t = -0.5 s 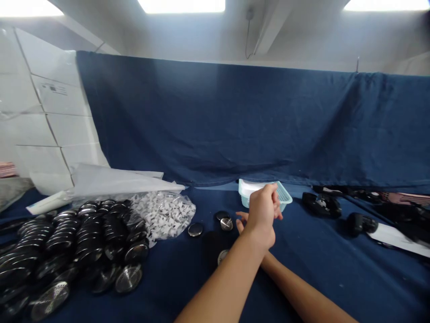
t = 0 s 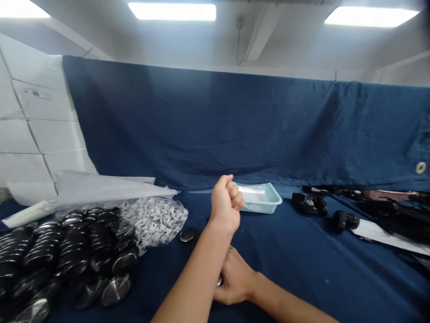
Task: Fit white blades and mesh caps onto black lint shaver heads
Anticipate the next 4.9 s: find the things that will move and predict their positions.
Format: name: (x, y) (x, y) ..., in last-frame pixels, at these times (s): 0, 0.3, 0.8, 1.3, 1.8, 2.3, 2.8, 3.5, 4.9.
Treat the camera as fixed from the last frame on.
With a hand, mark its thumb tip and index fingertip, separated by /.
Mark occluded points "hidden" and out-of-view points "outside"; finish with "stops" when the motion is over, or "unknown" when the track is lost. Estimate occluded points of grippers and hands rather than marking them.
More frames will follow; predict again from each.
black lint shaver with silver mesh head: (219, 274) (230, 249) (265, 216) (265, 221) (264, 222) (263, 222) (262, 217) (268, 221) (275, 220)
left hand: (233, 177)/(224, 193) (226, 170)/(218, 187) (260, 210)/(272, 219) (273, 222)/(267, 220) (269, 221)/(267, 226) (269, 222)/(265, 226) (269, 221)/(264, 224) (262, 218)/(269, 229) (180, 243)/(179, 242)
right hand: (203, 292)/(199, 268) (227, 266)/(228, 247) (268, 230)/(265, 216) (277, 220)/(272, 223) (278, 220)/(277, 231) (278, 220)/(274, 230) (276, 220)/(268, 224) (280, 219)/(270, 227) (300, 221)/(304, 221)

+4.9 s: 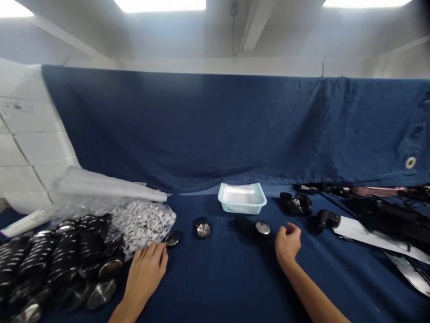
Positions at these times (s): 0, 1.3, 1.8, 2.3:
right hand: (281, 223)/(285, 222) (272, 220)/(274, 220) (275, 219)/(278, 218) (277, 222)/(277, 222)

